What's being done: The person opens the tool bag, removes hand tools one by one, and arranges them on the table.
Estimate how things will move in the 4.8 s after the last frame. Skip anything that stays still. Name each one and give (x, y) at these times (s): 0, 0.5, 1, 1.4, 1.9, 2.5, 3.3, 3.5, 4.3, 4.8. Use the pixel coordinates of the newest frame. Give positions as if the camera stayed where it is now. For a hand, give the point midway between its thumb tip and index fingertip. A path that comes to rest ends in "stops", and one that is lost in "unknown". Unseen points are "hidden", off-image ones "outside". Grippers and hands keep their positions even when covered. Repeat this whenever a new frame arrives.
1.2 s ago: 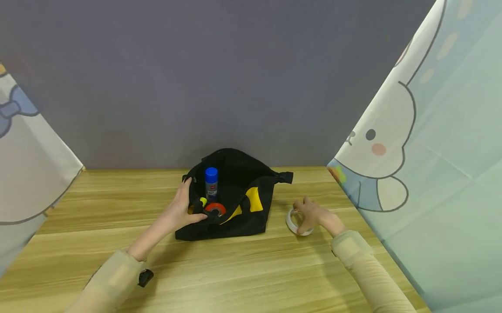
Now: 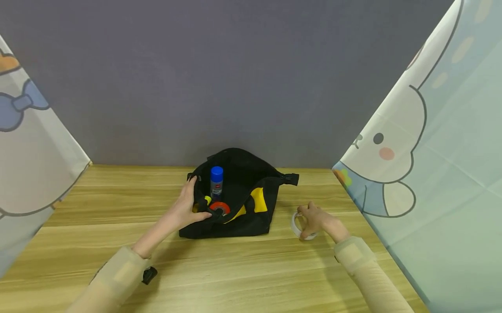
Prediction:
right hand: (301, 229) (306, 217) (304, 187) (280, 177) (244, 177) (221, 179) (212, 180) (210, 180) stops

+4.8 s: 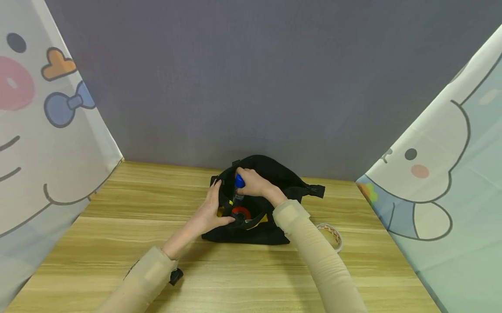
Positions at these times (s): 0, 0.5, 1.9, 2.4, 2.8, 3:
glue bottle with blue cap: (239, 188) (240, 187) (252, 186) (262, 182) (272, 179) (281, 178)
right hand: (234, 186) (234, 187) (247, 179) (257, 174) (267, 171) (277, 170)

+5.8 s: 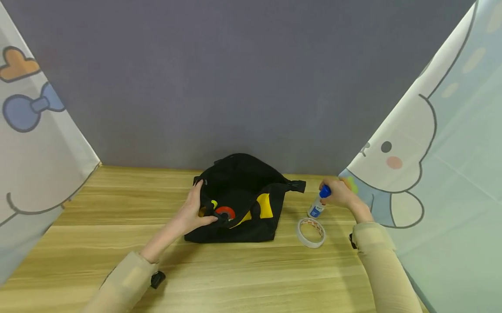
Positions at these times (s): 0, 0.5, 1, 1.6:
right hand: (323, 198) (322, 199) (320, 196) (316, 177)

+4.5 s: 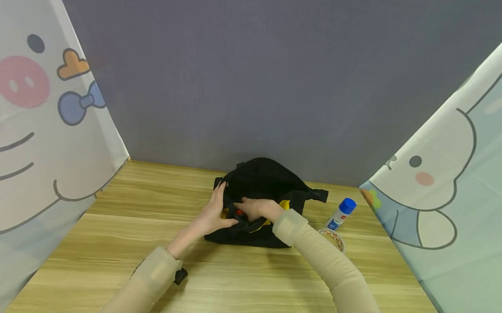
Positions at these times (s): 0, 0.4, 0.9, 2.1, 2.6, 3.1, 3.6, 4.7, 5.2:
orange tape roll: (242, 215) (242, 215) (242, 214) (245, 214) (245, 212) (245, 212) (244, 208) (252, 199) (258, 194)
right hand: (236, 218) (236, 220) (240, 222) (237, 217) (240, 217) (239, 214) (237, 208) (246, 203) (252, 199)

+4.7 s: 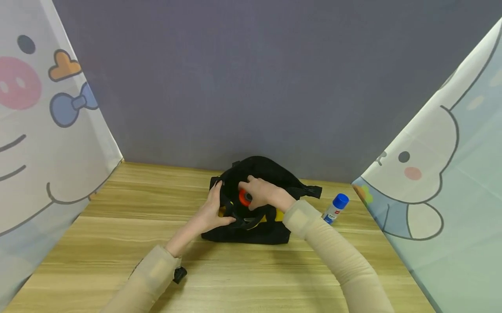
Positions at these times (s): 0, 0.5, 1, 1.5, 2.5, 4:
orange tape roll: (248, 197) (253, 192) (264, 191) (279, 193) (315, 211) (350, 241)
right hand: (242, 202) (248, 197) (259, 196) (274, 198) (311, 216) (351, 246)

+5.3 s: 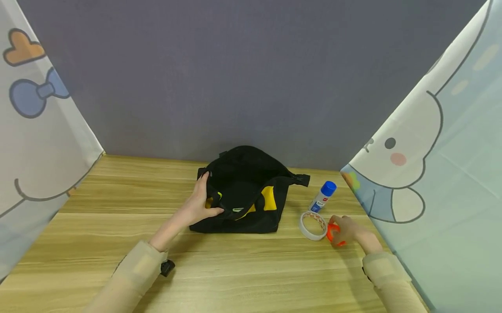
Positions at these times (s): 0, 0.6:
right hand: (336, 239) (334, 218)

